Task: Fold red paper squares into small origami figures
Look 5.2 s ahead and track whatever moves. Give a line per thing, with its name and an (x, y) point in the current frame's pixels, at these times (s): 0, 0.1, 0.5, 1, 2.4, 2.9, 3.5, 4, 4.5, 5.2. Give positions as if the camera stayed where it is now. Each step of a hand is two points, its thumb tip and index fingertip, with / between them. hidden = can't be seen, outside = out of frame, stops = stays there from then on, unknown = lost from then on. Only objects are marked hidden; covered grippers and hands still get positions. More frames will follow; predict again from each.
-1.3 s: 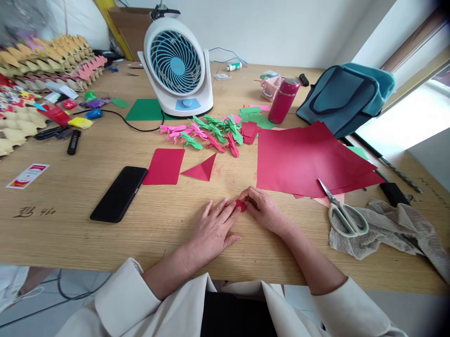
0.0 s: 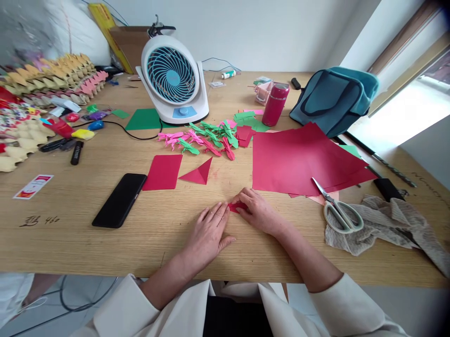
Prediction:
small red folded paper figure: (236, 206) (235, 206) (236, 206) (238, 205) (238, 190) (239, 192) (235, 188) stops
left hand: (233, 235)/(230, 211) (231, 229)/(231, 211) (229, 207)/(230, 206) (236, 211)/(232, 213) (245, 188)/(237, 193) (244, 190)/(238, 197) (239, 184)/(233, 192) stops
right hand: (240, 207)/(233, 206) (240, 208)/(233, 206) (238, 208)/(234, 205) (240, 205)/(237, 197) (237, 198)/(236, 207) (238, 198)/(238, 209) (235, 203)/(233, 209) (235, 203)/(238, 214) (239, 196)/(242, 207) (236, 201)/(242, 206)

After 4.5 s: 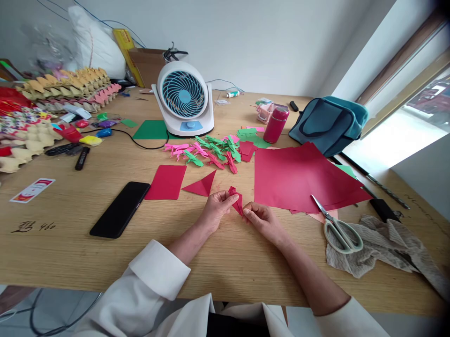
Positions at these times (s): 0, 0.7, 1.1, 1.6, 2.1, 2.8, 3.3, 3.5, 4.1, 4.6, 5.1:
small red folded paper figure: (237, 201) (237, 202) (238, 201) (238, 202) (240, 198) (245, 204) (246, 204) (245, 205) (245, 207) (244, 206) (242, 207)
left hand: (240, 196)/(235, 202) (242, 198)/(237, 203) (242, 198)/(237, 204) (242, 198)/(235, 205) (245, 200)/(239, 205) (247, 209)/(236, 213) (246, 205)/(243, 209) (244, 210)/(244, 206) (240, 208)/(253, 198) (240, 203)/(242, 200) (239, 199)/(236, 204)
right hand: (243, 210)/(245, 222) (240, 215)/(245, 220) (240, 215)/(246, 221) (240, 215)/(246, 222) (242, 212)/(248, 219) (251, 202)/(251, 206) (252, 201)/(250, 207) (251, 202)/(249, 206) (251, 203)/(249, 210) (254, 200)/(245, 202) (246, 209)/(246, 208)

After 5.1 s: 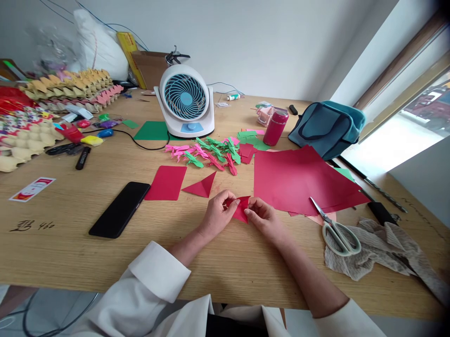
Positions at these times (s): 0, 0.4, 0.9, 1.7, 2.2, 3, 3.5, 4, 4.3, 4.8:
small red folded paper figure: (241, 208) (241, 214) (242, 212) (241, 213) (241, 212) (236, 217) (238, 215) (240, 212) (240, 208) (245, 210)
left hand: (239, 200)/(236, 205) (242, 205)/(242, 209) (244, 205)/(241, 200) (249, 211)/(242, 205) (247, 207)/(245, 207) (242, 199)/(245, 207) (247, 211)/(250, 208) (249, 225)/(250, 211) (242, 212)/(248, 205) (239, 212)/(253, 205)
right hand: (245, 210)/(245, 209) (242, 210)/(243, 212) (243, 209)/(244, 215) (249, 207)/(248, 213) (254, 207)/(253, 198) (250, 216)/(244, 217) (252, 215)/(247, 216) (252, 215)/(249, 217) (255, 211)/(253, 208) (254, 210)/(255, 214)

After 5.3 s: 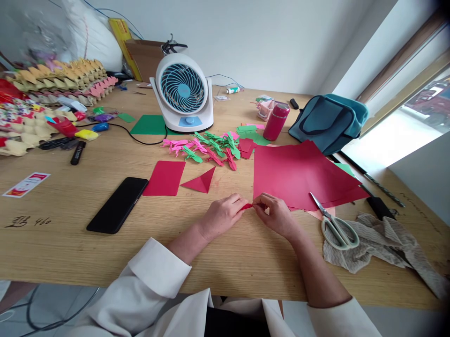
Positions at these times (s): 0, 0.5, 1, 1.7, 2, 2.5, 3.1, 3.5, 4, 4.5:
left hand: (243, 210)/(249, 205) (244, 215)/(251, 203) (243, 208)/(248, 204) (244, 206)/(249, 204) (245, 206)/(249, 205) (247, 209)/(248, 209) (243, 210)/(246, 214) (242, 210)/(247, 216) (241, 208)/(246, 193) (247, 204)/(247, 198)
right hand: (257, 206)/(255, 209) (248, 210)/(253, 213) (256, 203)/(251, 202) (250, 203)/(251, 204) (252, 202)/(252, 206) (250, 203)/(251, 206) (249, 205)/(250, 208) (248, 206)/(249, 210) (250, 204)/(252, 209) (248, 205)/(247, 204)

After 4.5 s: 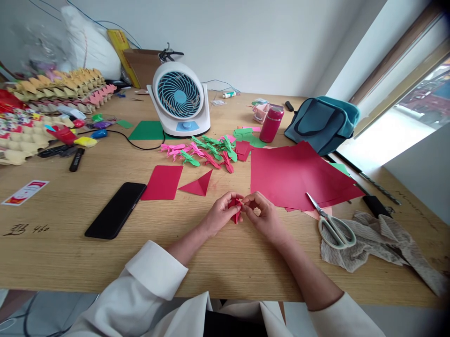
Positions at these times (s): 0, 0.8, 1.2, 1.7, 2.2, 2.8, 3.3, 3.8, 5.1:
left hand: (243, 206)/(244, 200) (242, 203)/(247, 203) (241, 205)/(244, 205) (240, 207)/(245, 188) (245, 208)/(243, 205) (246, 210)/(241, 207) (244, 208)/(244, 199) (243, 202)/(243, 206) (245, 210)/(247, 210)

